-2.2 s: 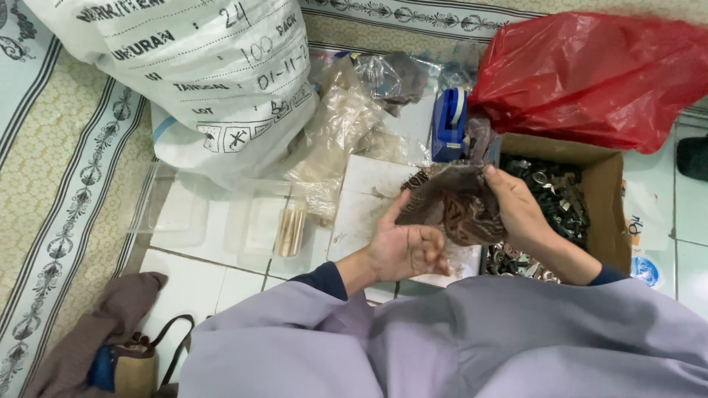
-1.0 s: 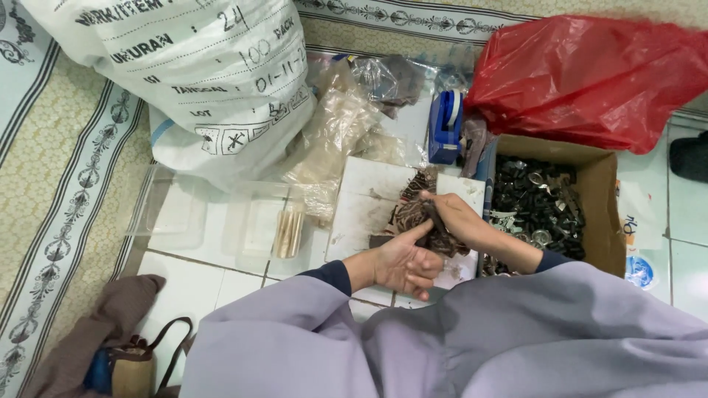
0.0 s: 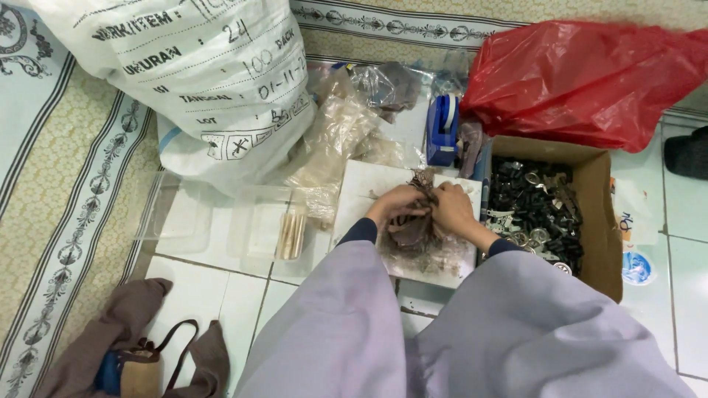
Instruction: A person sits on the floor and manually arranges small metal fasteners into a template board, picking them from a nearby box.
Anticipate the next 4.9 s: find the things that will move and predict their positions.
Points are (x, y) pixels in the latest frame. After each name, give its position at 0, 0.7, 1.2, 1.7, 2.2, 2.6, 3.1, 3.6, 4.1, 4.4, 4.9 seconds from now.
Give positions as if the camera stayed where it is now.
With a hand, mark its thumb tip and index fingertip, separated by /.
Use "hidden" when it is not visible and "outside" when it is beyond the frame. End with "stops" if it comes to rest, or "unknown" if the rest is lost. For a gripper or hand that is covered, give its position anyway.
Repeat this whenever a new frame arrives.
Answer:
brown patterned cloth pouch: (413, 216) (398, 136) (411, 157) stops
left hand: (430, 199)/(428, 196) (398, 139)/(395, 128) (453, 169)/(446, 146) (517, 272)/(520, 243) (487, 295)/(496, 253) (497, 282)/(507, 266) (486, 283)/(501, 263) (484, 277)/(500, 269) (500, 264)/(496, 257) (524, 249)/(514, 238) (516, 248)/(514, 243)
right hand: (432, 207)/(433, 198) (412, 154)/(414, 133) (464, 179)/(459, 169) (536, 290)/(538, 265) (530, 306)/(546, 266) (520, 295)/(527, 266) (526, 291)/(525, 262) (530, 289)/(538, 276) (539, 275)/(539, 272) (533, 259)/(532, 259) (527, 251)/(528, 247)

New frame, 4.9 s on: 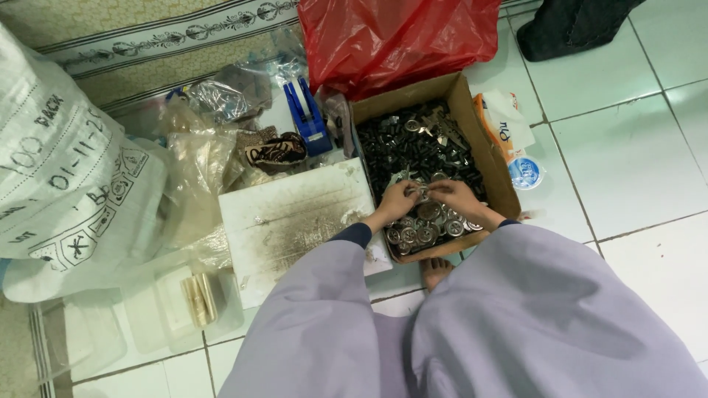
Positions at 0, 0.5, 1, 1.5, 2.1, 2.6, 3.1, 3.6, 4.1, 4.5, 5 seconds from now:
round silver metal fastener: (423, 192) (418, 186) (344, 188) (331, 190) stops
round silver metal fastener: hidden hidden hidden hidden hidden hidden hidden hidden hidden (414, 179) (324, 188)
left hand: (418, 192)/(418, 187) (415, 186)/(418, 179) (337, 185)/(339, 178) (331, 213)/(325, 188) (338, 219)/(329, 190) (338, 219)/(325, 190) (397, 200)/(391, 167) (417, 233)/(413, 203) (420, 213)/(412, 205) (410, 178)/(412, 175) (334, 183)/(335, 183)
right hand: (426, 191)/(429, 185) (421, 186)/(423, 181) (348, 189)/(346, 184) (344, 209)/(334, 194) (338, 222)/(331, 193) (338, 225)/(331, 194) (399, 195)/(395, 166) (432, 240)/(418, 211) (423, 208)/(416, 205) (410, 187)/(413, 188) (363, 198)/(357, 192)

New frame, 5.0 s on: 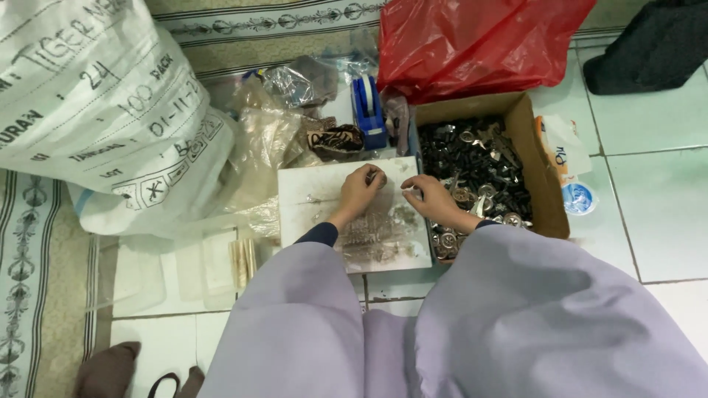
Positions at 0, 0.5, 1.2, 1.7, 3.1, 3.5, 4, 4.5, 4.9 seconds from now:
round silver metal fastener: (372, 176) (356, 181) stops
left hand: (382, 173)/(382, 174) (357, 182)/(352, 169) (368, 203)/(362, 181) (369, 204)/(363, 182) (444, 217)/(444, 206) (443, 220)/(446, 202) (442, 226)/(443, 210) (448, 225)/(443, 216) (453, 198)/(451, 169)
right hand: (406, 193)/(401, 186) (373, 214)/(371, 188) (372, 216)/(372, 185) (382, 212)/(379, 185) (464, 244)/(456, 218) (463, 224)/(455, 203) (457, 220)/(453, 203) (456, 219)/(454, 207) (457, 190)/(459, 176)

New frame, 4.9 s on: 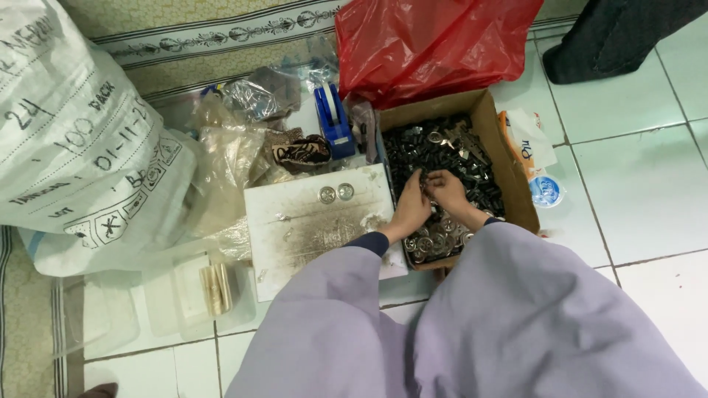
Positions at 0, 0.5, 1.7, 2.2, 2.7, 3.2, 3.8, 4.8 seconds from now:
round silver metal fastener: (425, 181) (351, 190) (304, 192) stops
left hand: (423, 199)/(418, 170) (348, 191)/(346, 187) (330, 216)/(320, 192) (334, 214)/(321, 188) (334, 215)/(321, 189) (414, 210)/(410, 180) (418, 243)/(418, 219) (419, 235)/(414, 235)
right hand: (428, 190)/(429, 175) (364, 192)/(369, 174) (333, 223)/(333, 191) (332, 225)/(331, 193) (336, 224)/(333, 196) (439, 218)/(431, 182) (438, 228)/(428, 211) (436, 237)/(436, 230)

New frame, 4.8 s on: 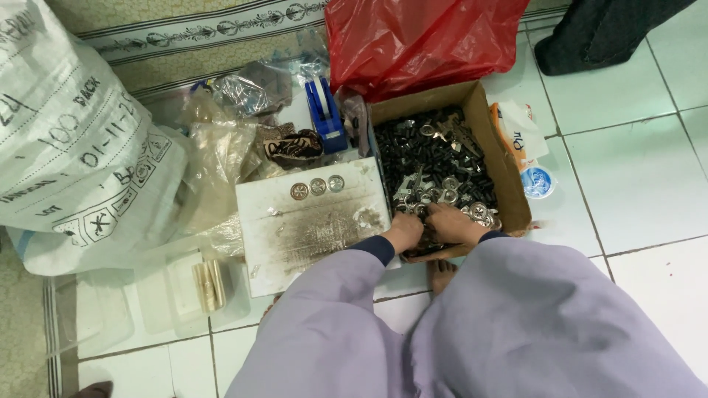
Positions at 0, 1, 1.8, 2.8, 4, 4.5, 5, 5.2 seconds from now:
round silver metal fastener: hidden (430, 199) (361, 186) (341, 196) stops
left hand: (416, 232)/(411, 232) (433, 208)/(423, 201) (363, 192)/(361, 192) (338, 211)/(326, 183) (398, 207)/(389, 176) (419, 222)/(415, 212) (418, 226)/(413, 218) (417, 224)/(414, 220)
right hand: (432, 234)/(433, 226) (432, 197)/(432, 192) (367, 187)/(364, 178) (347, 213)/(341, 195) (398, 185)/(399, 162) (432, 239)/(430, 226) (433, 233)/(428, 218) (433, 228)/(426, 218)

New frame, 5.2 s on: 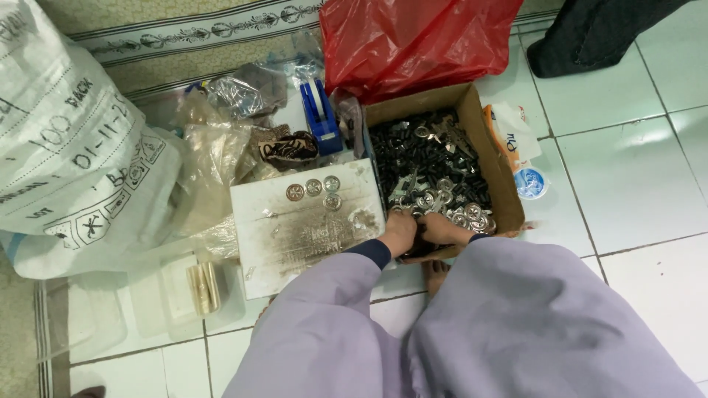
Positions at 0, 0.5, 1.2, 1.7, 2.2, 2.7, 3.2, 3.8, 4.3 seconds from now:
round silver metal fastener: hidden (425, 194) (419, 192) (388, 178) (348, 195) (317, 198) stops
left hand: (407, 230)/(404, 226) (429, 199)/(421, 197) (414, 188)/(411, 187) (389, 179)/(391, 175) (345, 205)/(345, 187) (310, 198)/(306, 187) (312, 195)/(308, 185) (323, 221)/(320, 198) (326, 222)/(323, 197)
right hand: (422, 235)/(415, 224) (429, 193)/(428, 189) (442, 184)/(444, 182) (413, 167)/(406, 187) (347, 194)/(351, 202) (325, 191)/(333, 190) (342, 218)/(328, 198) (343, 222)/(331, 197) (344, 224)/(326, 198)

